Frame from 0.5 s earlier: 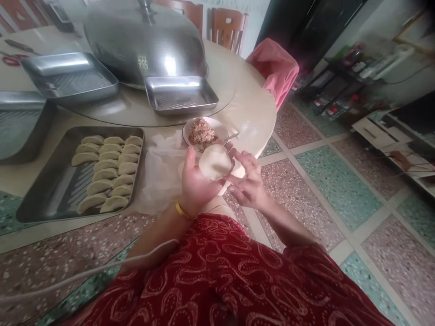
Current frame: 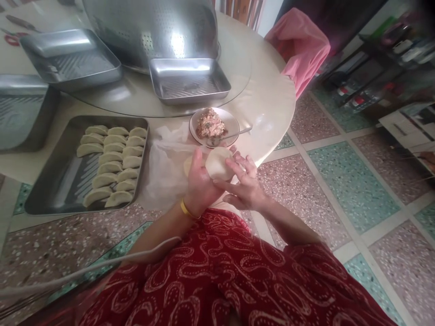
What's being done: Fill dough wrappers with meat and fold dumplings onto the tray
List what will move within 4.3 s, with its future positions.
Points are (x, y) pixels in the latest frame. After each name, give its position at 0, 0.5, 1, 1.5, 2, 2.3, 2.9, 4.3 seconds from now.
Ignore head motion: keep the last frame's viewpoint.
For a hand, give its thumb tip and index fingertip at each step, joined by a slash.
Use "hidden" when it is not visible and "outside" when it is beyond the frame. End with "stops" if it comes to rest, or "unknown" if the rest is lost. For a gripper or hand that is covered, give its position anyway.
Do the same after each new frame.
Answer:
round dough wrapper: (220, 164) (213, 165) (210, 168) (193, 164) (212, 177) stops
metal spoon: (232, 135) (232, 135) (232, 135) (230, 133) (236, 127) (235, 128) (234, 133) (232, 136)
left hand: (200, 147)/(226, 142) (192, 146)/(217, 142) (191, 151)/(218, 147) (190, 153)/(203, 143) (207, 163)/(220, 160) (205, 162)/(224, 163) (203, 161)/(221, 160) (204, 163)/(221, 162)
right hand: (218, 200)/(211, 183) (223, 195)/(218, 182) (240, 178)/(235, 167) (243, 123)/(241, 130) (251, 133)/(246, 134) (241, 136)/(235, 137) (239, 142)/(233, 141) (242, 141)/(237, 144)

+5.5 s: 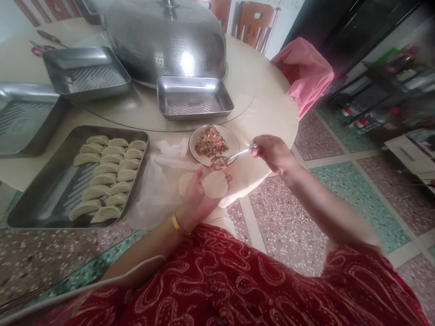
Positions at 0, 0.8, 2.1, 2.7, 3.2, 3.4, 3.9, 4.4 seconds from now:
round dough wrapper: (215, 185) (211, 187) (210, 190) (209, 192) (207, 188) (209, 190) stops
metal spoon: (240, 153) (243, 179) (242, 189) (237, 186) (232, 189) (243, 154) (239, 154) (229, 161)
portion of minced meat filling: (217, 163) (213, 185) (209, 188) (209, 190) (206, 187) (209, 189) stops
left hand: (204, 168)/(223, 168) (198, 171)/(220, 169) (198, 172)/(219, 171) (196, 174)/(220, 171) (190, 174)/(213, 166) (196, 176)/(218, 171) (199, 176)/(219, 170) (199, 177)/(218, 174)
right hand: (252, 140)/(252, 146) (282, 185)/(273, 183) (279, 196)/(271, 192) (275, 193)/(271, 190) (267, 198)/(257, 198) (266, 165)/(259, 165) (244, 158)/(241, 160) (246, 160)/(243, 161)

